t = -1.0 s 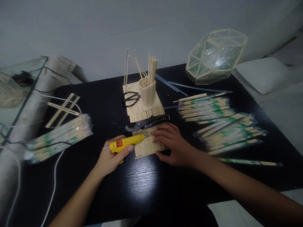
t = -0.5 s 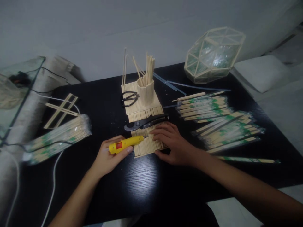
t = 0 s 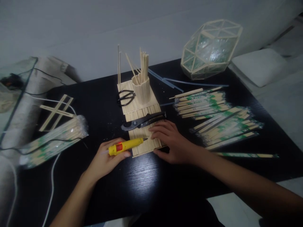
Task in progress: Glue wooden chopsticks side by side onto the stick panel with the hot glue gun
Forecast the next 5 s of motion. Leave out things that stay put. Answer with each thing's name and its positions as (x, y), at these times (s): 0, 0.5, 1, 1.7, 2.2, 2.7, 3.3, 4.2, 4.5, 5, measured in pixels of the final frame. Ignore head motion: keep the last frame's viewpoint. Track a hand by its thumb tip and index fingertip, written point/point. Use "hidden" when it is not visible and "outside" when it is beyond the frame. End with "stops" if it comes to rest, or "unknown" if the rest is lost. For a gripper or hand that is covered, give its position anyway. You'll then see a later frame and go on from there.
yellow hot glue gun: (124, 146) (127, 147) (128, 148) (127, 148) (127, 148) (127, 148) (127, 148) (116, 139) (108, 134) (105, 131)
left hand: (132, 152)/(128, 151) (133, 151)/(128, 153) (133, 152)/(128, 155) (133, 151)/(127, 155) (133, 151)/(128, 155) (133, 151)/(128, 154) (133, 151)/(127, 155) (123, 141)/(124, 138) (111, 132)/(117, 136) (103, 125)/(116, 133)
right hand: (156, 149)/(152, 141) (161, 140)/(152, 137) (158, 146)/(151, 138) (158, 150)/(148, 137) (159, 147)/(150, 135) (161, 137)/(157, 133) (166, 127)/(163, 127) (166, 124)/(165, 120) (165, 125)/(167, 116) (162, 127)/(163, 110)

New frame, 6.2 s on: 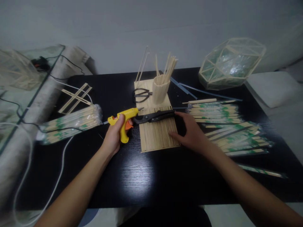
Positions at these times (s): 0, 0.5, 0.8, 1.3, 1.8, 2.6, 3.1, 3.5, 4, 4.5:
yellow hot glue gun: (124, 117) (125, 118) (124, 119) (131, 133) (137, 139) (140, 144) (140, 144) (140, 142) (139, 139) (138, 137)
left hand: (123, 112)/(131, 122) (125, 114)/(132, 122) (125, 116)/(130, 124) (137, 136)/(138, 142) (143, 144)/(138, 151) (145, 149)/(139, 153) (145, 149)/(140, 152) (145, 146)/(141, 151) (144, 144)/(137, 149) (143, 142)/(138, 147)
right hand: (170, 132)/(173, 113) (168, 143)/(171, 113) (168, 139)/(172, 113) (166, 143)/(163, 139) (163, 148)/(160, 141) (165, 148)/(161, 141) (165, 147)/(160, 139) (166, 147)/(159, 136) stops

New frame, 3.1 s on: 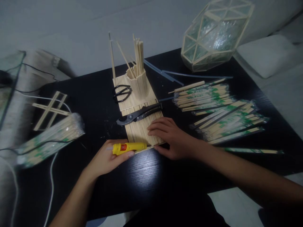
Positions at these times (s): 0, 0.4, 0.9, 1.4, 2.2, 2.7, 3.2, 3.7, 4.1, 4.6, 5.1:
yellow hot glue gun: (128, 147) (128, 145) (126, 142) (125, 140) (127, 142) (128, 145) (124, 144) (128, 145) (129, 149) (128, 145) (128, 143)
left hand: (134, 152)/(130, 156) (133, 149)/(131, 155) (132, 147)/(126, 153) (131, 144)/(127, 150) (133, 145)/(128, 151) (134, 150)/(128, 156) (131, 148)/(127, 154) (134, 149)/(128, 155) (135, 153)/(125, 160) (134, 149)/(129, 154) (134, 147)/(129, 153)
right hand: (155, 145)/(148, 138) (156, 145)/(146, 135) (156, 146)/(146, 135) (155, 146)/(146, 134) (156, 146)/(144, 132) (155, 146)/(144, 132) (155, 146)/(149, 138) (154, 146)/(148, 139) (154, 146)/(148, 139) (154, 147)/(148, 139) (154, 146)/(146, 137)

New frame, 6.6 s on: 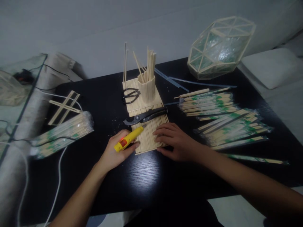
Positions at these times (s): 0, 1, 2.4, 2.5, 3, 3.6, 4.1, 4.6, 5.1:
yellow hot glue gun: (127, 139) (131, 140) (129, 144) (128, 144) (131, 142) (135, 147) (136, 149) (135, 147) (135, 146)
left hand: (138, 142)/(133, 143) (140, 144)/(135, 143) (138, 145)/(136, 142) (138, 146)/(135, 142) (136, 147)/(133, 145) (139, 151)/(131, 154) (141, 152)/(132, 155) (141, 150)/(132, 154) (140, 148)/(132, 153)
right hand: (158, 148)/(156, 145) (157, 148)/(156, 144) (161, 136)/(162, 137) (160, 137)/(162, 137) (160, 139)/(158, 138) stops

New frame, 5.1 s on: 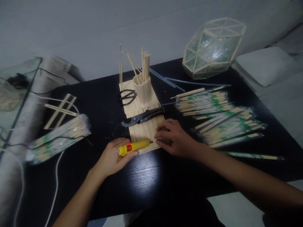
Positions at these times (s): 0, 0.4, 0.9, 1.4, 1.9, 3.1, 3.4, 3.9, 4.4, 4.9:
left hand: (138, 149)/(130, 154) (137, 147)/(129, 154) (137, 145)/(129, 152) (135, 145)/(128, 151) (138, 149)/(131, 153) (140, 153)/(131, 156) (140, 155)/(131, 157) (139, 155)/(130, 158) (139, 150)/(132, 152) (140, 153)/(132, 156)

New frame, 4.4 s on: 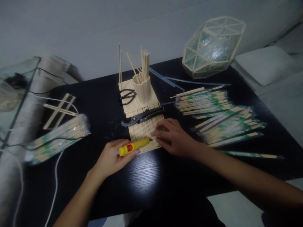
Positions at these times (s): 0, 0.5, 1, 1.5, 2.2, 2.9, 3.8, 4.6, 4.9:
yellow hot glue gun: (133, 146) (134, 151) (133, 146) (130, 145) (128, 143) (130, 144) (130, 143) (132, 148) (134, 150)
left hand: (138, 150)/(132, 152) (139, 153)/(132, 155) (138, 150)/(132, 152) (135, 147)/(130, 149) (131, 142)/(131, 144) (133, 144)/(133, 146) (134, 144)/(134, 146) (137, 152)/(132, 157) (138, 154)/(134, 158)
right hand: (158, 138)/(152, 136) (158, 138)/(152, 137) (158, 137)/(151, 136) (158, 136)/(152, 135) (157, 140)/(155, 141) stops

